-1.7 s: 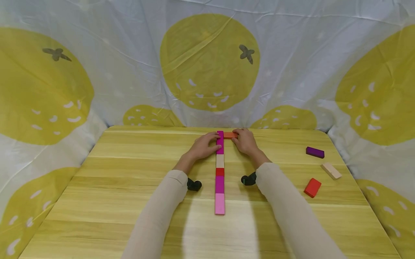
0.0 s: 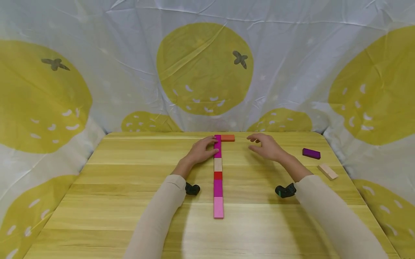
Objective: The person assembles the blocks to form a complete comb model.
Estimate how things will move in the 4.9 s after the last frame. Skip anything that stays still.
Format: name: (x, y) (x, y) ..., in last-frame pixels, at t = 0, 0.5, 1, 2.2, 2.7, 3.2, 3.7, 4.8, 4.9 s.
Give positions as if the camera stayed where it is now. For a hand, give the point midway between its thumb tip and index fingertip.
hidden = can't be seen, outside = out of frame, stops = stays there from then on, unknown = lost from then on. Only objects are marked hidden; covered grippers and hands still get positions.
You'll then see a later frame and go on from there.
red rectangular block: (310, 187) (310, 187) (310, 187) (311, 188) (302, 180) (280, 160) (258, 152) (232, 148) (232, 148)
right hand: (245, 142) (261, 148) (275, 158) (304, 193) (295, 184) (273, 164) (252, 154) (227, 148) (226, 148)

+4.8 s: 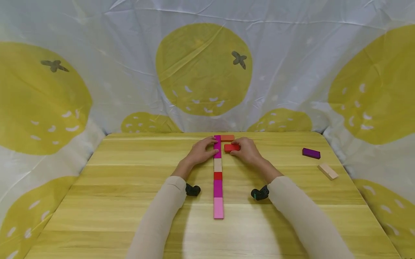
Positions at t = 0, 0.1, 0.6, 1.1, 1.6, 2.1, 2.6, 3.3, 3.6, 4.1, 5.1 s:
natural wood block: (328, 171) (328, 171) (328, 171) (328, 171) (328, 171) (328, 171) (328, 171) (328, 171) (328, 171) (328, 171) (317, 164)
right hand: (227, 148) (225, 148) (224, 147) (224, 147) (233, 145) (252, 147) (271, 152) (297, 159) (309, 161) (322, 166) (307, 163)

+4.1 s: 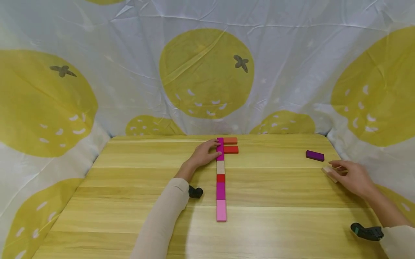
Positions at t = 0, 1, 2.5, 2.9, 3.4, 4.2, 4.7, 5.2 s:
natural wood block: (332, 173) (320, 167) (256, 159) (244, 159) (233, 160) stops
right hand: (325, 168) (311, 165) (247, 160) (235, 159) (224, 162) (223, 161) (237, 154) (262, 146)

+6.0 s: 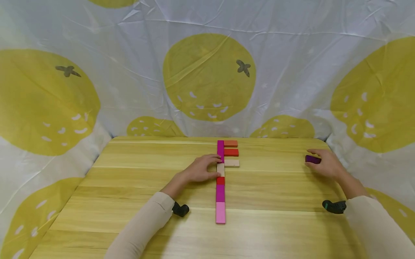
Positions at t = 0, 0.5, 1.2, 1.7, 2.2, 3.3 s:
dark purple block: (314, 160) (312, 160) (289, 157) (268, 160) (255, 165) (232, 173)
right hand: (303, 156) (306, 159) (282, 157) (261, 161) (248, 165) (226, 175)

